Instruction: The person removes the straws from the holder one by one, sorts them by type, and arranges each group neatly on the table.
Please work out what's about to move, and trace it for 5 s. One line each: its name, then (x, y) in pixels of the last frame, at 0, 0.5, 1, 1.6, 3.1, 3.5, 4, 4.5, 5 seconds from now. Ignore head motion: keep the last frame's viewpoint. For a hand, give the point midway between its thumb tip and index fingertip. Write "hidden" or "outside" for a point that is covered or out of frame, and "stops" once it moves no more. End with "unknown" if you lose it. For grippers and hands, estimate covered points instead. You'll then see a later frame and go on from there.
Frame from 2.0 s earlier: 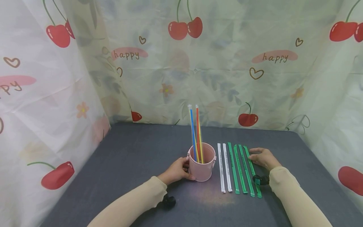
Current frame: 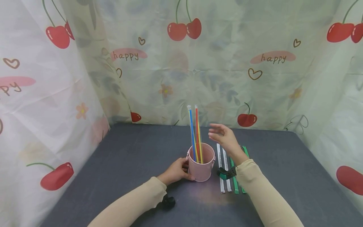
yellow straw in clear wrapper: (200, 139) (200, 139) (200, 139) (200, 139) (203, 138) (206, 135) (210, 132) (216, 128) (224, 124)
right hand: (209, 129) (203, 129) (199, 131) (198, 133) (202, 133) (205, 129) (210, 125) (216, 119) (226, 115)

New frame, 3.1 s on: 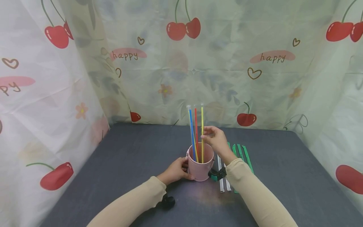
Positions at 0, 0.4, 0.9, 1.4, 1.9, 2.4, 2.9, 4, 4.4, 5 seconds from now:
yellow straw in clear wrapper: (202, 138) (205, 135) (209, 132) (216, 127) (223, 123) (231, 123) (238, 124) (240, 140) (243, 146) (250, 154)
right hand: (202, 132) (204, 129) (209, 124) (216, 119) (225, 115) (233, 114) (240, 115) (240, 126) (241, 131) (246, 140)

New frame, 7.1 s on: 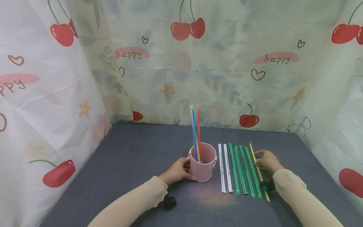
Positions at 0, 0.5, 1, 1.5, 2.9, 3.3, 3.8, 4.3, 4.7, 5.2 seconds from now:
right hand: (253, 158) (253, 158) (253, 159) (254, 159) (253, 158) (253, 158) (253, 158) (253, 158) (253, 153) (242, 139)

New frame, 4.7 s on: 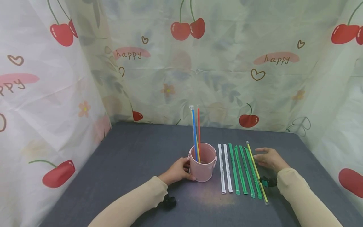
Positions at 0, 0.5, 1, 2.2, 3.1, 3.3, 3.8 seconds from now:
right hand: (253, 153) (242, 139) (233, 131) (209, 128) (197, 131) stops

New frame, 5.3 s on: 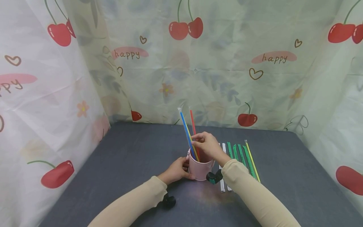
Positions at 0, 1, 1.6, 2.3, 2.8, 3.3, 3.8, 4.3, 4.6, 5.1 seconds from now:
yellow straw in clear wrapper: (191, 140) (198, 134) (207, 129) (220, 124) (229, 121) (237, 121) (242, 128) (248, 137) (252, 145) (256, 154)
right hand: (191, 140) (197, 134) (205, 128) (220, 119) (229, 115) (235, 115) (240, 121) (246, 128) (249, 132) (251, 143)

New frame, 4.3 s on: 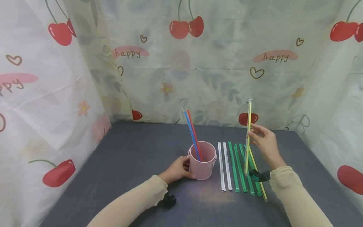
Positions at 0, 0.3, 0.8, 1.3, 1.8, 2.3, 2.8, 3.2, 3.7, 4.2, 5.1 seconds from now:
yellow straw in clear wrapper: (248, 137) (253, 145) (257, 154) (261, 163) (262, 167) stops
right hand: (246, 127) (250, 132) (252, 143) (255, 149) (257, 155) stops

